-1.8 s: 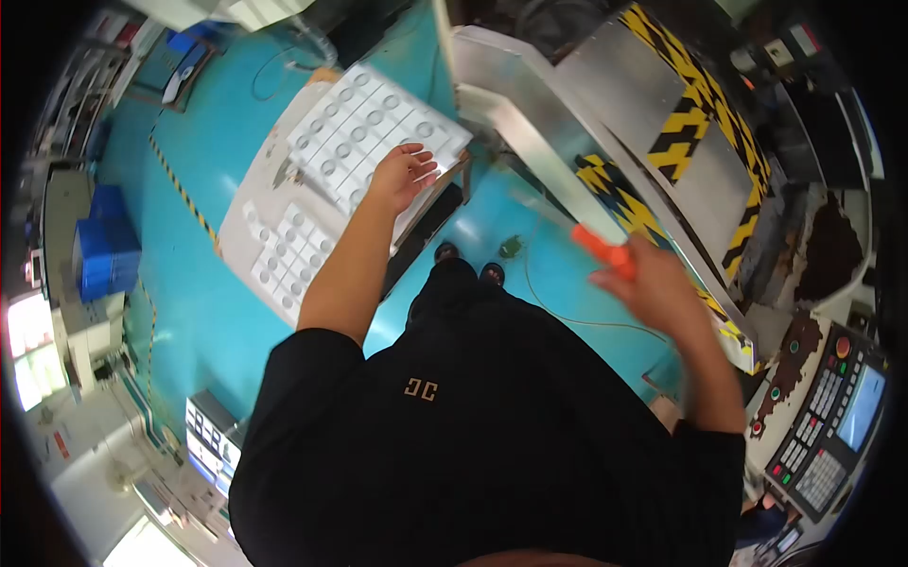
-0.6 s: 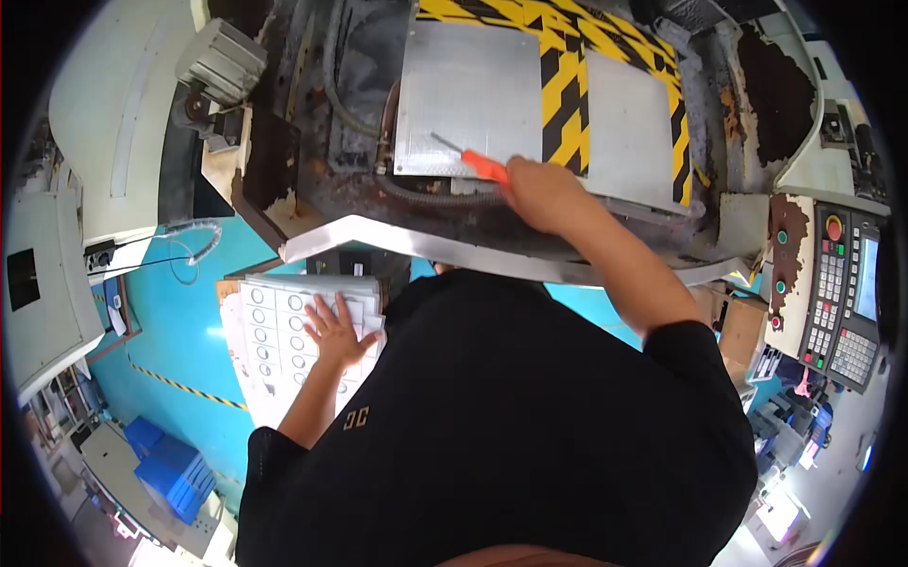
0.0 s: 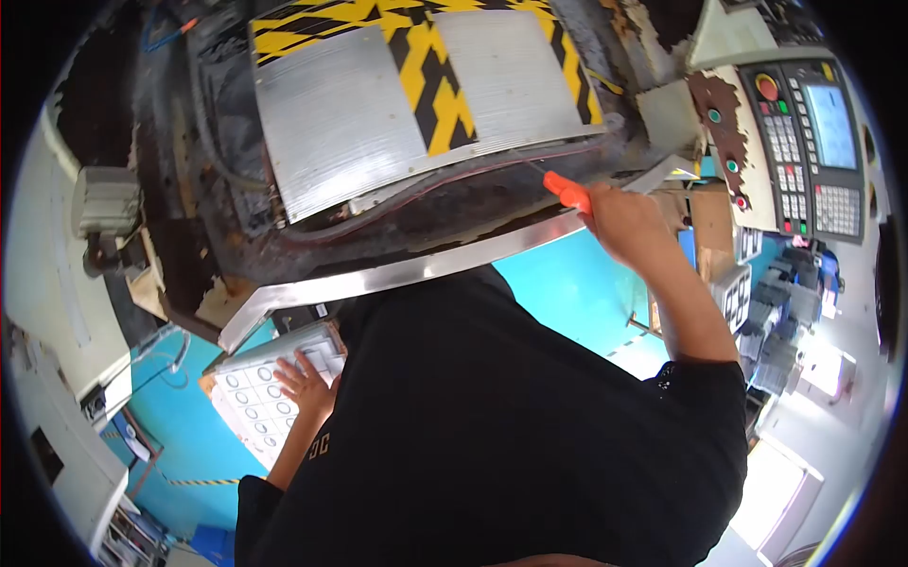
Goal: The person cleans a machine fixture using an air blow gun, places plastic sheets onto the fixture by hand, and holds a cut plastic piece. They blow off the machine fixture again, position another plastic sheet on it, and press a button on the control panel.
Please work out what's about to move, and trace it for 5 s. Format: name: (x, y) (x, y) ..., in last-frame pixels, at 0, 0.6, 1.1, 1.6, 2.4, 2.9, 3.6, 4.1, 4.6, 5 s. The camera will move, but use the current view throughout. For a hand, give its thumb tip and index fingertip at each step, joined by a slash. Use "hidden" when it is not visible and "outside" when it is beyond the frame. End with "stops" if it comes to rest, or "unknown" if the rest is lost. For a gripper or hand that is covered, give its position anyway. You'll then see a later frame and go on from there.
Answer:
orange air blow gun: (569, 193) (466, 130) (558, 58) (626, 165) (603, 169) (686, 162) (687, 172) stops
white plastic sheet with round windows: (270, 397) (270, 397) (270, 397) (270, 397) (270, 397) (270, 397) (262, 410) (453, 86) (508, 63) (503, 62)
white plastic sheet with round windows: hidden hidden hidden hidden hidden hidden (349, 466) (280, 340) (321, 174) (329, 85)
left hand: (337, 377)/(292, 353) (338, 376)/(294, 352) (337, 373)/(295, 355) (336, 369)/(295, 351) (331, 427)/(321, 415) (329, 442)/(332, 447) (324, 496)/(318, 487) (272, 437)/(259, 412) (251, 256)/(261, 233) (262, 128)/(266, 122)
right hand: (589, 215)/(604, 203) (479, 146)/(498, 142) (550, 73)/(565, 83) (622, 187)/(638, 191) (610, 228)/(602, 222) (666, 176)/(662, 166) (286, 406)/(293, 385) (557, 90)/(554, 87) (569, 71)/(568, 74) (426, 98)/(421, 99)

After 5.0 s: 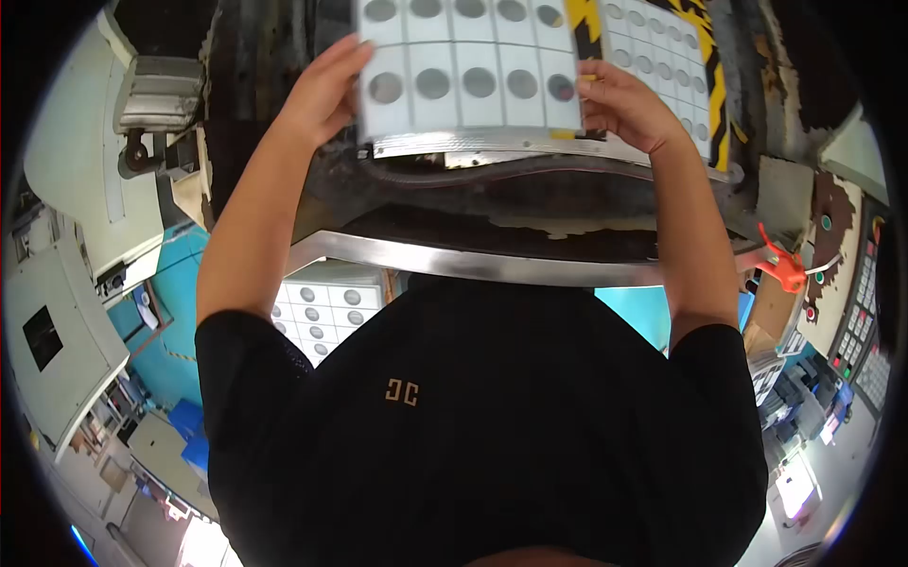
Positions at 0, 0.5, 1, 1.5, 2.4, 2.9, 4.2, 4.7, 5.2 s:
white plastic sheet with round windows: (470, 23) (461, 50) (460, 53) (465, 53) (465, 44) stops
left hand: (372, 48)/(378, 41) (371, 124)/(390, 72) (372, 126)/(388, 70) unknown
right hand: (580, 81)/(570, 77) (536, 92)/(540, 87) (535, 92)/(541, 88) (534, 92)/(540, 88) (535, 92)/(540, 87) (535, 93)/(541, 88) (529, 98)/(552, 57) (615, 94)/(627, 60) (800, 143)/(787, 125)

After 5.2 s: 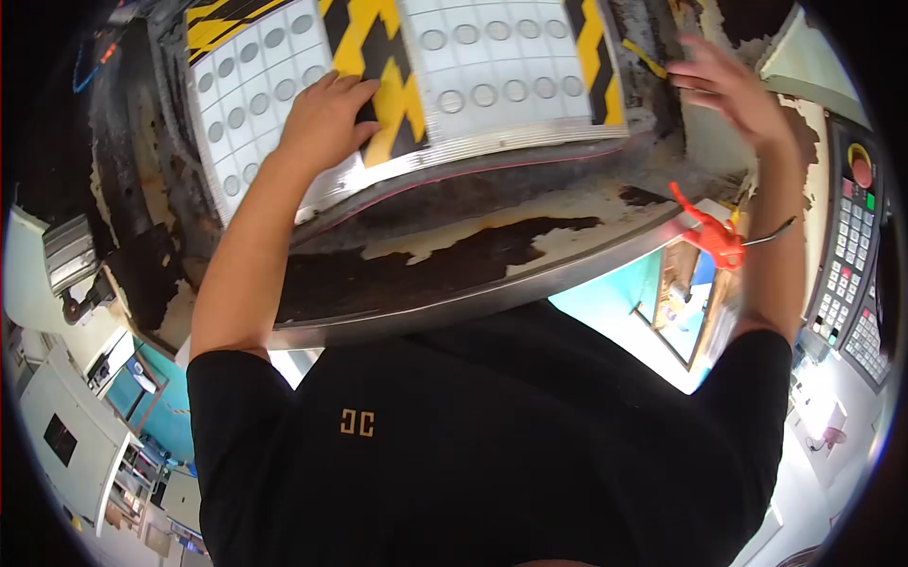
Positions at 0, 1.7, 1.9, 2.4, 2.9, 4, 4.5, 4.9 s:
left hand: (370, 124)/(374, 84) (421, 128)/(422, 76) (422, 129)/(422, 75) (429, 134)/(432, 70) (429, 135)/(460, 55) unknown
right hand: (704, 60)/(683, 41) (573, 72)/(577, 66) (573, 72)/(577, 66) (574, 72)/(578, 67) (574, 71)/(579, 66) (574, 71)/(577, 65) (572, 77)/(584, 49) (571, 88)/(580, 44)

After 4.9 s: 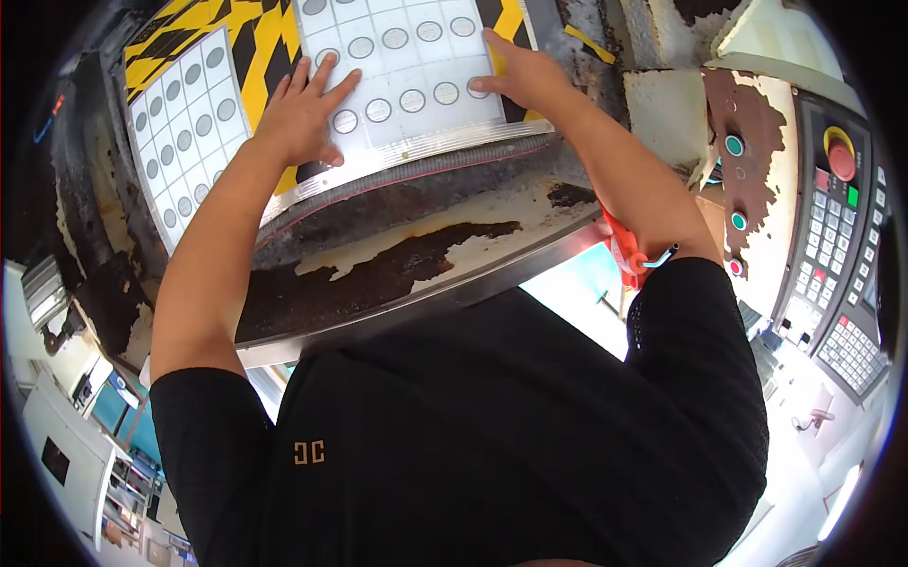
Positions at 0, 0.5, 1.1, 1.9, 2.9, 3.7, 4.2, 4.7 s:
right hand: (479, 87)/(492, 36) (726, 141)/(741, 135) (609, 78)/(622, 49) (480, 87)/(485, 34) (823, 311)/(832, 323) (559, 260)/(567, 250) (323, 412)/(329, 399) (279, 455)/(266, 445)

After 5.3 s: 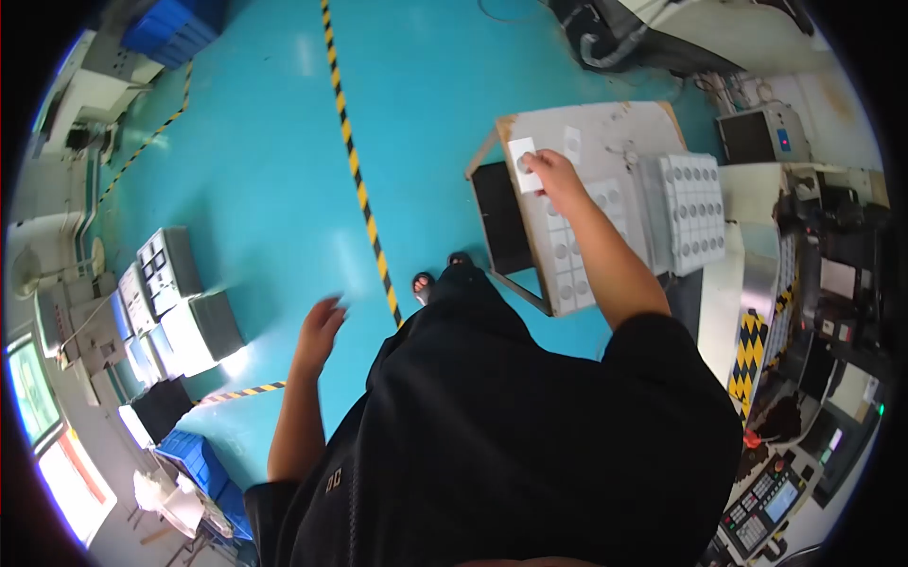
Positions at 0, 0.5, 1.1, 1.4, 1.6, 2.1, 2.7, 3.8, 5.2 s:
small white cut plastic piece with a round window: (525, 164) (364, 32) outside outside outside hidden hidden (569, 145) hidden
left hand: (342, 315)/(341, 299) (353, 17)/(364, 3) outside outside outside unknown
right hand: (526, 158)/(527, 167) (367, 21)/(366, 47) outside outside outside unknown

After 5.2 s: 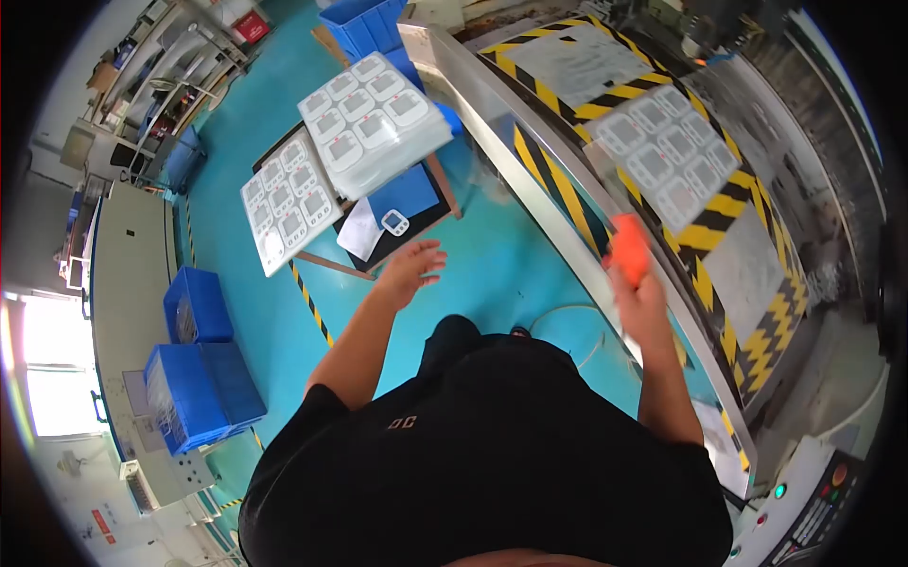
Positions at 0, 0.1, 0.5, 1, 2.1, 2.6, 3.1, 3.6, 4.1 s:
orange air blow gun: (630, 251) (585, 253) (552, 215) (666, 155) (679, 136) (686, 221) (747, 198) (592, 91) (450, 244)
plastic sheet with nine printed display panels: (664, 153) (664, 153) (664, 153) (664, 153) (664, 153) (674, 150) (666, 152) (347, 83) (283, 199)
left hand: (435, 251)/(438, 243) (418, 199)/(420, 193) (440, 128)/(451, 126) (434, 187)/(445, 190) (607, 111)/(603, 118) (610, 121)/(601, 126) (614, 122)/(620, 124) (279, 122)/(283, 116) (264, 260)/(265, 262)
right hand: (610, 271)/(618, 253) (577, 272)/(589, 263) (548, 215)/(563, 232) (659, 159)/(683, 160) (675, 140)/(685, 152) (688, 228)/(702, 231) (731, 195)/(739, 203) (578, 91)/(577, 105) (437, 250)/(459, 255)

